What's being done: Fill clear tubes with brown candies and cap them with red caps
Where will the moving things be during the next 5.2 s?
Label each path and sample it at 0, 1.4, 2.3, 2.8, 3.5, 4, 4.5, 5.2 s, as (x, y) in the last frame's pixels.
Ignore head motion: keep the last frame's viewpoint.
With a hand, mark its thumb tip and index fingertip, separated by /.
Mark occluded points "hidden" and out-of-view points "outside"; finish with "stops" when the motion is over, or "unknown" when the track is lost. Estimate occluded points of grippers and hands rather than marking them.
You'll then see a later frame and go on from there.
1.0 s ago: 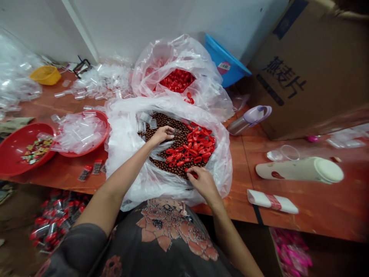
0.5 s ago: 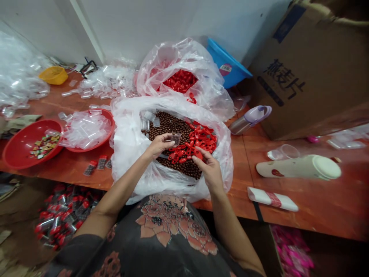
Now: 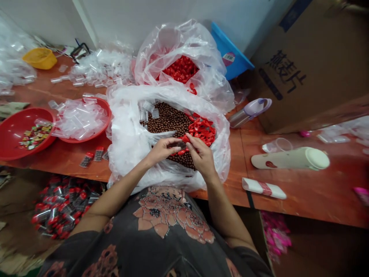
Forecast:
clear plastic tube: (179, 145) (177, 155) (177, 160) (162, 165) (159, 169) hidden hidden hidden
red cap: (186, 139) (179, 146) (178, 152) (162, 155) (158, 159) hidden hidden hidden
left hand: (182, 148)/(184, 141) (173, 138)/(184, 137) (176, 143)/(183, 144) (155, 145)/(168, 143) (151, 153)/(164, 149) (111, 154)/(107, 148) (54, 180)/(34, 179) (161, 114)/(159, 112)
right hand: (188, 144)/(184, 132) (178, 163)/(185, 141) (170, 164)/(175, 145) (157, 170)/(161, 150) (154, 173)/(155, 152) (154, 174)/(148, 159) (157, 173)/(151, 161) (181, 152)/(177, 150)

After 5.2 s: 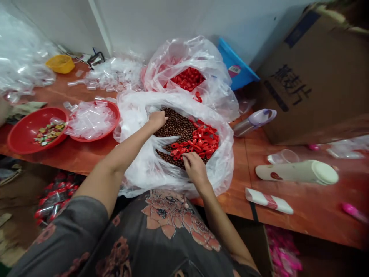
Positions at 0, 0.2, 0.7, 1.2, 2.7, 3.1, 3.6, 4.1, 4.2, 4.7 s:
clear plastic tube: hidden hidden (174, 129) (178, 128) (183, 145) (183, 149) (183, 152) (178, 161) stops
red cap: hidden hidden (182, 141) (187, 141) (189, 140) (189, 146) (188, 146) (180, 154) stops
left hand: (167, 119)/(165, 117) (164, 122)/(168, 116) (175, 131)/(176, 128) (182, 131)/(182, 127) (185, 149)/(188, 143) (183, 153)/(187, 147) (184, 153)/(185, 148) (178, 144)/(185, 144) (174, 141)/(184, 143) (172, 141)/(185, 146)
right hand: (184, 157)/(180, 155) (186, 149)/(180, 145) (185, 146)/(182, 142) (187, 145)/(186, 136) (192, 146)/(189, 135) (194, 151)/(187, 141) (179, 159)/(187, 141) (174, 166)/(177, 149) (182, 158)/(187, 147) (170, 167)/(180, 146)

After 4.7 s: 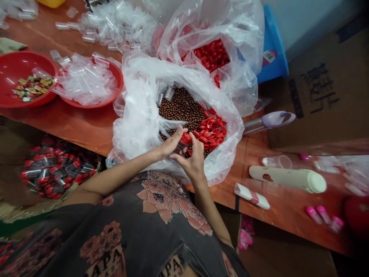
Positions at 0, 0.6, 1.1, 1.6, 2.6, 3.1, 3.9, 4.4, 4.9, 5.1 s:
clear plastic tube: (182, 147) (170, 151) (22, 150) hidden hidden hidden hidden hidden hidden hidden
red cap: (186, 138) (172, 143) (17, 142) hidden hidden hidden hidden hidden hidden hidden
clear plastic tube: hidden hidden hidden hidden (163, 98) (180, 114) (188, 110) (182, 121) (173, 129) (169, 132)
red cap: hidden hidden hidden hidden hidden hidden hidden (184, 140) (179, 139) (177, 138)
left hand: (182, 124)/(192, 132) (173, 132)/(180, 130) (25, 137)/(25, 137) (23, 129)/(20, 138) (164, 104)/(167, 97) (182, 115)/(183, 112) (196, 114)/(195, 108) (188, 120)/(188, 117) (179, 128)/(176, 123) (174, 132)/(172, 127)
right hand: (173, 152)/(189, 131) (162, 158)/(172, 134) (173, 146)/(172, 137) (178, 149)/(176, 140) (186, 142)/(184, 136) (189, 143)/(184, 138) (192, 145)/(186, 140) (187, 144)/(182, 139) (175, 142)/(173, 138) (177, 140)/(177, 136)

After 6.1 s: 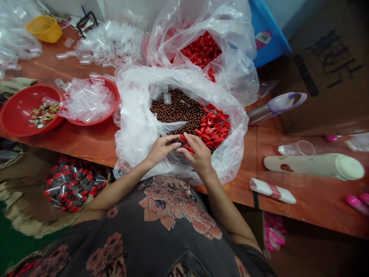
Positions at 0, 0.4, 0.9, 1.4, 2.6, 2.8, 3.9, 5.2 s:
clear plastic tube: (178, 142) (180, 151) (177, 151) (180, 152) (175, 169) stops
red cap: (183, 138) (182, 144) (180, 142) (183, 143) (174, 161) stops
clear plastic tube: hidden hidden hidden hidden (171, 117) (180, 115) (182, 123) (180, 143)
red cap: hidden hidden hidden hidden hidden hidden (193, 135) (185, 137)
left hand: (182, 145)/(184, 138) (180, 134)/(186, 136) (179, 133)/(187, 134) (184, 133)/(192, 139) (172, 119)/(175, 114) (180, 119)/(182, 114) (186, 130)/(183, 121) (186, 149)/(189, 143)
right hand: (180, 147)/(182, 133) (173, 155)/(179, 138) (195, 144)/(196, 140) (174, 157)/(184, 136) (191, 152)/(187, 142) (197, 141)/(192, 134) (194, 138)/(190, 133) (190, 143)/(186, 136)

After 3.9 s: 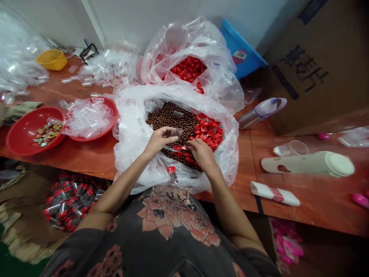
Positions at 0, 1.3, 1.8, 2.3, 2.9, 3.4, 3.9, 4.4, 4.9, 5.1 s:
clear plastic tube: (174, 178) (174, 178) (174, 178) (174, 178) (174, 178) (174, 178) (174, 178) (157, 170) hidden hidden
red cap: (171, 169) (171, 169) (171, 169) (171, 169) (171, 169) (165, 169) (159, 168) (151, 167) hidden hidden
clear plastic tube: (176, 133) (176, 152) (176, 152) (180, 151) (176, 160) (176, 162) (171, 170) (142, 177) hidden hidden
red cap: (189, 143) (180, 146) (180, 147) (184, 142) (178, 150) (178, 153) (173, 165) (144, 172) hidden hidden
left hand: (179, 139)/(177, 131) (181, 157)/(184, 151) (183, 157)/(185, 154) (185, 151)/(187, 142) (176, 139)/(188, 144) (179, 147)/(186, 144) (179, 171)/(182, 163) (151, 173)/(150, 167) (85, 166)/(83, 149) (96, 136)/(99, 128)
right hand: (190, 146)/(186, 142) (184, 151)/(181, 145) (188, 153)/(181, 146) (179, 156)/(184, 139) (176, 165)/(176, 149) (173, 168)/(177, 148) (189, 158)/(190, 145) (179, 157)/(178, 152) (178, 157)/(176, 155) (177, 157)/(175, 154)

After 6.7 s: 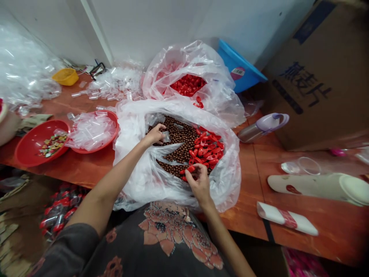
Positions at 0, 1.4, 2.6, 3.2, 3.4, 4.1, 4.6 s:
clear plastic tube: (165, 137) (180, 134) (176, 163) (177, 167) (176, 166) (175, 170) (175, 174)
red cap: (191, 168) (186, 169) (179, 156) (179, 159) (177, 158) (176, 161) (175, 165)
left hand: (165, 137)/(168, 130) (186, 138)/(183, 133) (179, 170)/(183, 161) (183, 173)/(187, 166) (183, 172)/(186, 165) (180, 174)/(184, 167) (183, 177)/(186, 167)
right hand: (187, 170)/(191, 165) (188, 175)/(187, 163) (183, 163)/(181, 157) (187, 164)/(185, 156) (182, 166)/(182, 154) (174, 176)/(182, 153) (176, 181)/(185, 158)

